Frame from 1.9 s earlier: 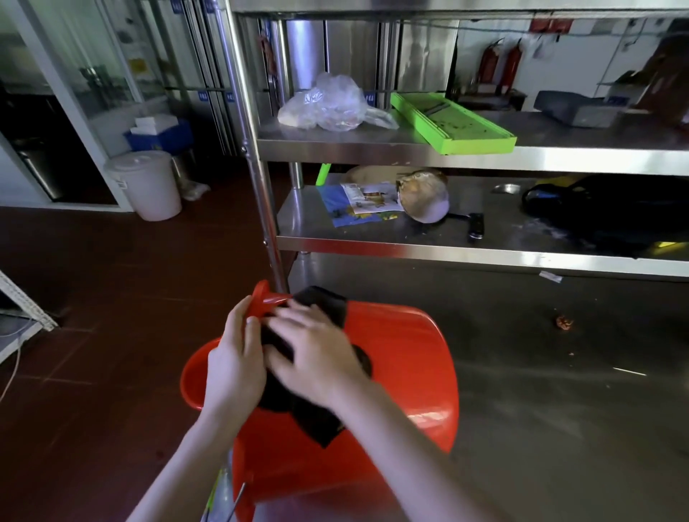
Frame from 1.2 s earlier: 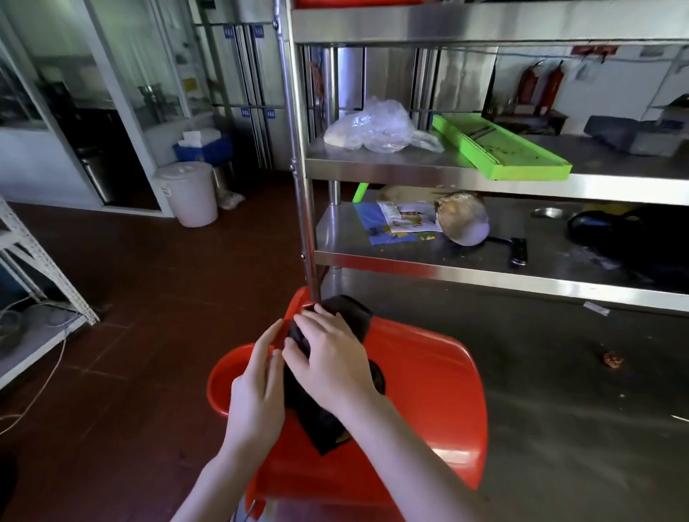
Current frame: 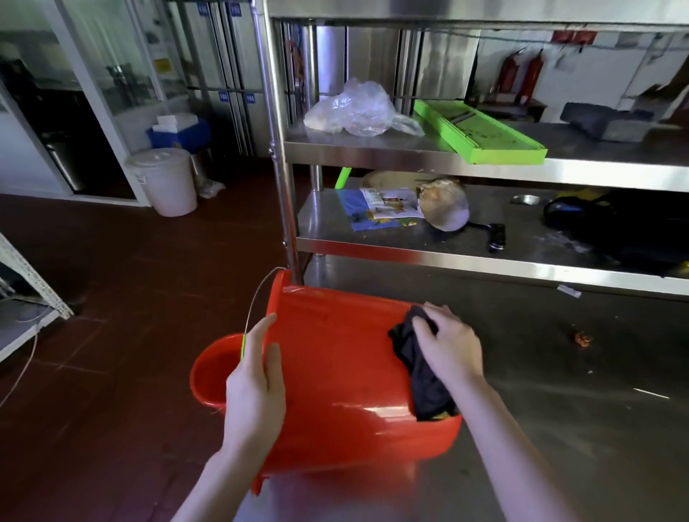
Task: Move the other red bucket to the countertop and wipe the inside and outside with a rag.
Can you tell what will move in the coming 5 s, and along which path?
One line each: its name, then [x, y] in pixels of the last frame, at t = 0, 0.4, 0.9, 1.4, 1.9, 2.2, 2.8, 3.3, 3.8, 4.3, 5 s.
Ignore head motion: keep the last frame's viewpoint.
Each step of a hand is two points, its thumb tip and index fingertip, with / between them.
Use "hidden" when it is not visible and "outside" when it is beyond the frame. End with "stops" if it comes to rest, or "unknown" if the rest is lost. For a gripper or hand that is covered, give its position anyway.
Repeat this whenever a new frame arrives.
red plastic bucket: [344, 377] [338, 380] [345, 389] [340, 402] [340, 378] [338, 385] [324, 402] [329, 403] [320, 389] [323, 369] [327, 356]
black rag: [425, 364] [337, 373] [305, 369] [421, 375] [366, 368] [355, 352] [402, 393] [291, 382] [370, 357] [325, 370] [397, 324]
left hand: [275, 345]/[281, 317] [249, 359]/[261, 334] [243, 384]/[246, 350] [266, 321]/[270, 300] [257, 356]/[259, 321] [249, 385]/[252, 347] [252, 326]/[250, 294] [234, 335]/[237, 306] [232, 336]/[235, 307] [234, 337]/[237, 313] [241, 301]/[245, 280]
right hand: [415, 321]/[413, 313] [321, 339]/[320, 317] [262, 338]/[263, 315] [410, 323]/[410, 325] [351, 330]/[352, 310] [326, 303]/[325, 299] [387, 346]/[385, 330] [247, 353]/[243, 326] [345, 302]/[340, 298] [302, 331]/[298, 308] [378, 282]/[372, 287]

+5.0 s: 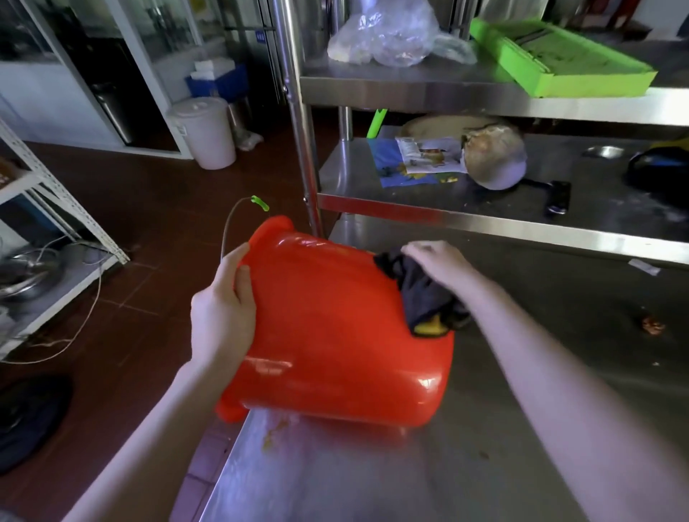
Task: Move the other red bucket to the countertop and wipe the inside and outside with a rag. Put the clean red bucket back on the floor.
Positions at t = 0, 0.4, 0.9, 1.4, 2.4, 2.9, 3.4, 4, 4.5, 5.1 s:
red plastic bucket: [334, 328] [344, 322] [353, 331] [353, 319] [253, 294] [181, 322] [162, 306] [108, 338] [42, 373] [57, 353]
black rag: [424, 293] [406, 374] [337, 280] [367, 343] [381, 402] stops
left hand: [240, 263]/[246, 240] [272, 229]/[280, 213] [268, 254]/[280, 231] [302, 288]/[271, 223] [230, 310]/[217, 229] [186, 322]/[179, 245] [187, 363]/[220, 325] [14, 414]/outside outside outside
right hand: [402, 247]/[395, 252] [379, 380]/[370, 341] [317, 224]/[314, 224] [342, 374]/[338, 308] [340, 323]/[340, 289] [228, 213]/[301, 187] [258, 291]/[287, 276] [211, 325]/[209, 300] [152, 352]/[181, 314] [143, 351]/[164, 329]

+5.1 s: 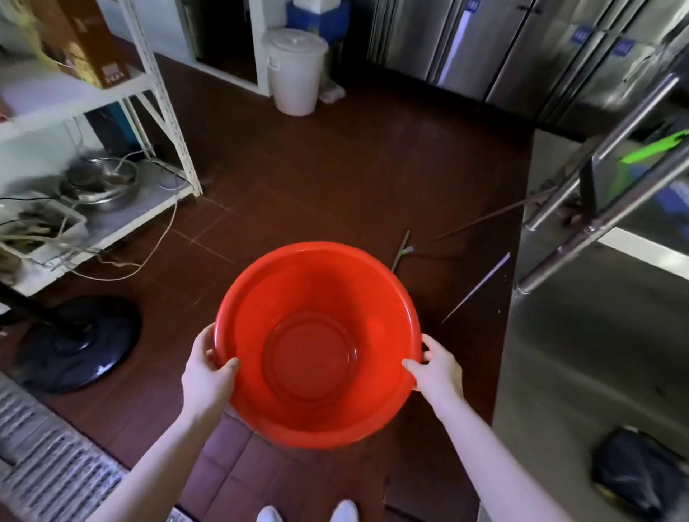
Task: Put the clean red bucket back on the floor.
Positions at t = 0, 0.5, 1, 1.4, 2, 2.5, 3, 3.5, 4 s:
red plastic bucket: [317, 344] [316, 369] [298, 397] [305, 381] [311, 387] [360, 416] stops
left hand: [234, 363]/[219, 324] [263, 359]/[252, 342] [250, 390]/[249, 375] [261, 380]/[260, 368] [273, 395]/[280, 368] [317, 411]/[325, 393] [322, 395]/[331, 379] [332, 326]/[335, 313] [333, 316]/[332, 301]
right hand: [402, 362]/[412, 339] [381, 369]/[389, 357] [342, 395]/[351, 384] [345, 387]/[357, 374] [342, 408]/[348, 406] [389, 443]/[392, 440] [384, 420]/[388, 416] [382, 336]/[384, 330] [371, 335]/[374, 339]

